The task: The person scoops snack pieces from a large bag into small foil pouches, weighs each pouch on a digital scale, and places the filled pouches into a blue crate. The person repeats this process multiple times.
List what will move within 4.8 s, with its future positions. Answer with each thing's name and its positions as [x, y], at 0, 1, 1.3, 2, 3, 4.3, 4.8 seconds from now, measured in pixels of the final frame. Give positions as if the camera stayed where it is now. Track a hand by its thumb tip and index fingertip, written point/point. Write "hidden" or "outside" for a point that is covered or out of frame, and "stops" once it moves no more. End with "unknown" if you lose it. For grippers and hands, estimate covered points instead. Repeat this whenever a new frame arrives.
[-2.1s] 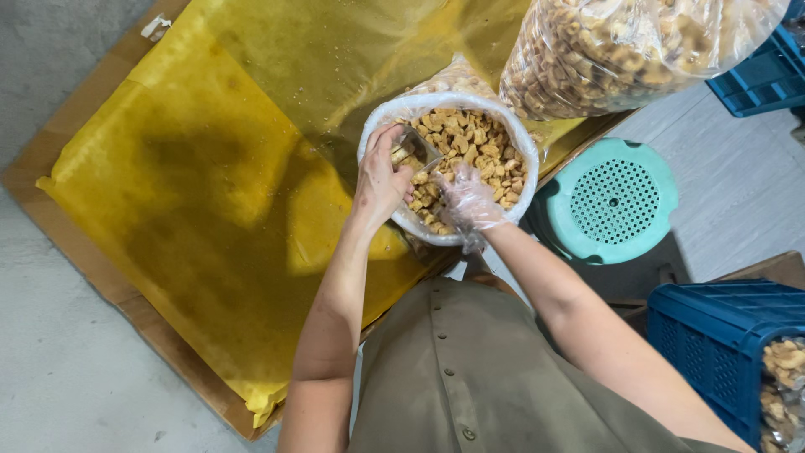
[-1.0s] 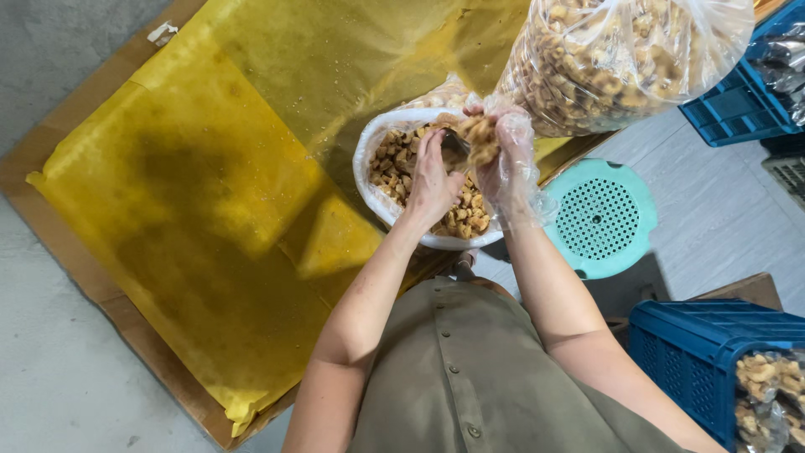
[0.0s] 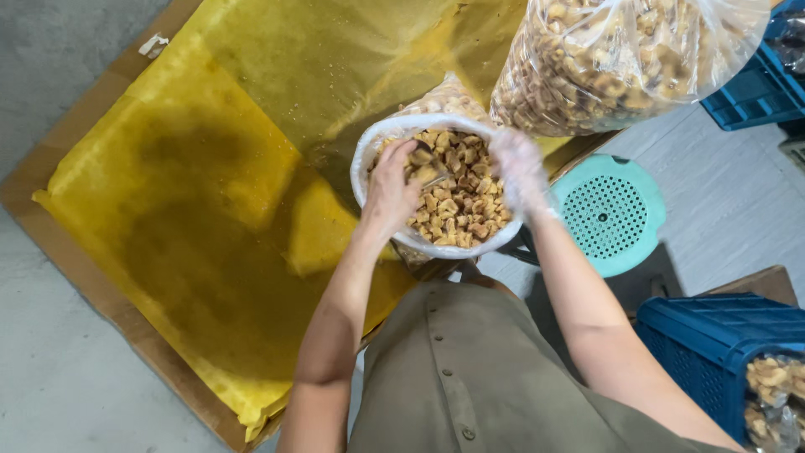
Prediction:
clear-front foil pouch of snacks: [426, 169] [401, 174] [409, 175] [439, 167] [417, 182] outside outside
left hand: [422, 180]/[419, 143] [387, 191]/[391, 153] [402, 199]/[402, 152] [436, 187]/[428, 149] [405, 199]/[413, 161] outside outside
right hand: [494, 145]/[493, 152] [432, 187]/[437, 165] [451, 170]/[454, 159] [479, 129]/[500, 114] [494, 144]/[506, 133] outside outside

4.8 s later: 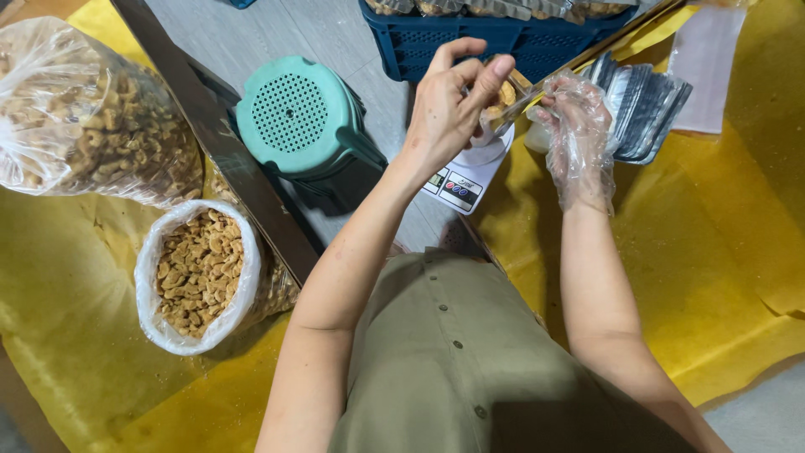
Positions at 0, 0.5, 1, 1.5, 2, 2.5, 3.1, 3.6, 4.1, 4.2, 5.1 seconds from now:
clear-front foil pouch of snacks: [501, 101] [502, 98] [493, 92] [396, 73] [325, 127] [285, 172] [250, 193] [232, 200] [216, 234] [219, 230] [279, 275]
left hand: [504, 68]/[494, 82] [502, 120]/[503, 43] [491, 74]/[484, 70] [363, 20]/[336, 25] [284, 98]/[281, 80] [234, 203]/[225, 184] [200, 224]/[201, 199] [62, 302]/[58, 300] [163, 252]/[148, 248] [167, 235]/[157, 233] [230, 236]/[220, 240]
right hand: [559, 97]/[563, 82] [565, 103]/[568, 87] [550, 120]/[548, 109] [461, 110]/[438, 101] [390, 140]/[376, 138] [346, 166]/[325, 164] [317, 192]/[300, 189] [288, 200]/[273, 203] [283, 211]/[271, 212] [284, 212]/[271, 212] [257, 213]/[268, 212]

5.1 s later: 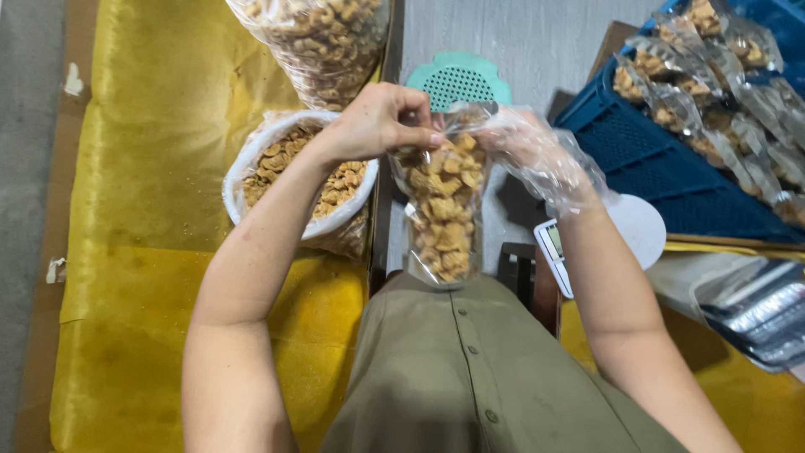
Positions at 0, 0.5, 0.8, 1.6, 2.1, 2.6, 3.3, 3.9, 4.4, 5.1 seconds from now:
clear-front foil pouch of snacks: [444, 199] [472, 211] [481, 214] [536, 190] [675, 85] outside [758, 49] hidden hidden hidden
left hand: [433, 139]/[418, 136] [470, 154]/[467, 123] [507, 139]/[506, 129] [556, 129]/[557, 114] [696, 45]/[703, 48] outside [738, 59]/[768, 32] [698, 237]/[692, 206] [697, 226]/[685, 225] [558, 132]/[551, 129]
right hand: [477, 135]/[471, 140] [506, 138]/[500, 140] [521, 145]/[516, 147] [602, 134]/[591, 134] [754, 50]/[736, 51] outside [774, 72]/[781, 50] outside outside [591, 109]/[574, 104]

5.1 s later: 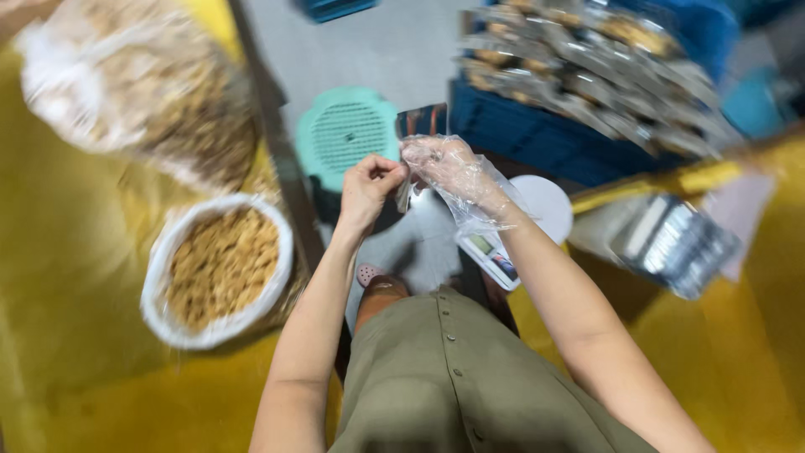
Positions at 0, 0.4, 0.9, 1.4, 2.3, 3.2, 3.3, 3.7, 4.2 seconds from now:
silver foil pouch: [420, 141] [222, 237] [131, 272] [134, 270] [131, 299] [142, 301] [140, 299] [128, 303] [131, 300]
left hand: [403, 171]/[399, 170] [251, 242]/[249, 247] [163, 286]/[154, 271] [157, 291]/[114, 276] [148, 356]/[139, 355] [160, 341]/[160, 333] [161, 340]/[160, 331] [144, 340]/[148, 332] [146, 336]/[151, 324]
right hand: [409, 152]/[399, 149] [227, 231]/[239, 244] [149, 281]/[157, 275] [126, 270]/[135, 269] [100, 278]/[94, 278] [116, 292]/[115, 293] [116, 291]/[114, 293] [111, 296]/[111, 299] [106, 298]/[110, 301]

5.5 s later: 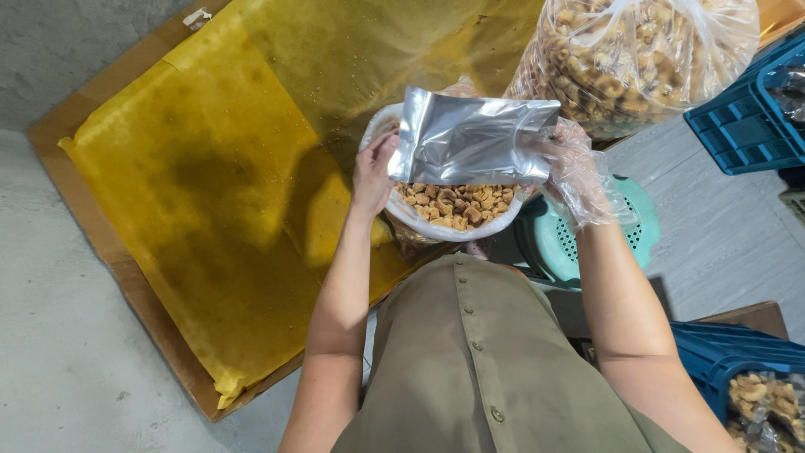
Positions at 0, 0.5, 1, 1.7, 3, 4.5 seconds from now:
silver foil pouch: [473, 140] [477, 142] [471, 136] [462, 127] [440, 155] [430, 118]
left hand: [395, 140]/[405, 134] [407, 144]/[399, 123] [394, 137]/[393, 123] [404, 143]/[412, 140] [393, 167]/[388, 163] [404, 127]/[425, 104]
right hand: [527, 144]/[523, 137] [517, 154]/[515, 140] [523, 146]/[524, 142] [502, 141]/[497, 135] [472, 160]/[466, 158] [461, 112]/[450, 97]

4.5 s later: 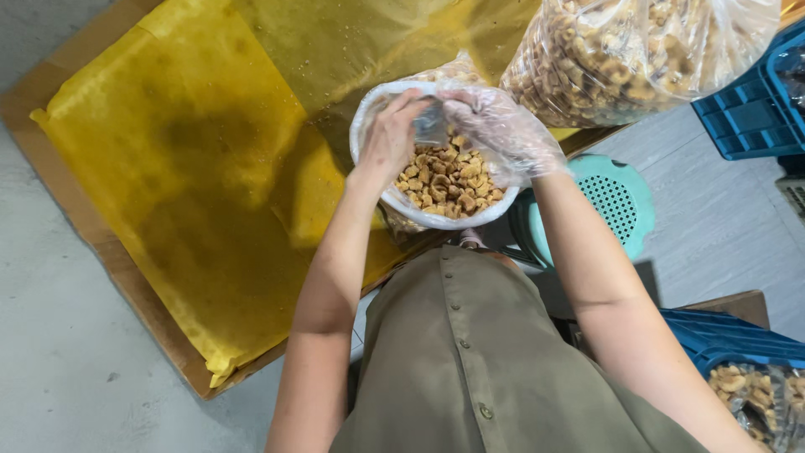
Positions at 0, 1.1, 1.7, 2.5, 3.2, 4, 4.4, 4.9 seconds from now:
silver foil pouch: [430, 120] [378, 131] [378, 140] [431, 147] [476, 137] [413, 136] [399, 130] [372, 129]
left hand: [403, 128]/[425, 105] [347, 144]/[358, 110] [353, 152]/[363, 120] [421, 163]/[422, 125] [471, 164]/[464, 114] [406, 152]/[405, 112] [390, 150]/[385, 108] [366, 149]/[358, 108]
right hand: [463, 117]/[451, 99] [402, 190]/[405, 150] [430, 174]/[427, 156] [479, 120]/[489, 104] [499, 89]/[517, 70] [424, 178]/[444, 141] [453, 172]/[489, 158] [462, 146]/[494, 129]

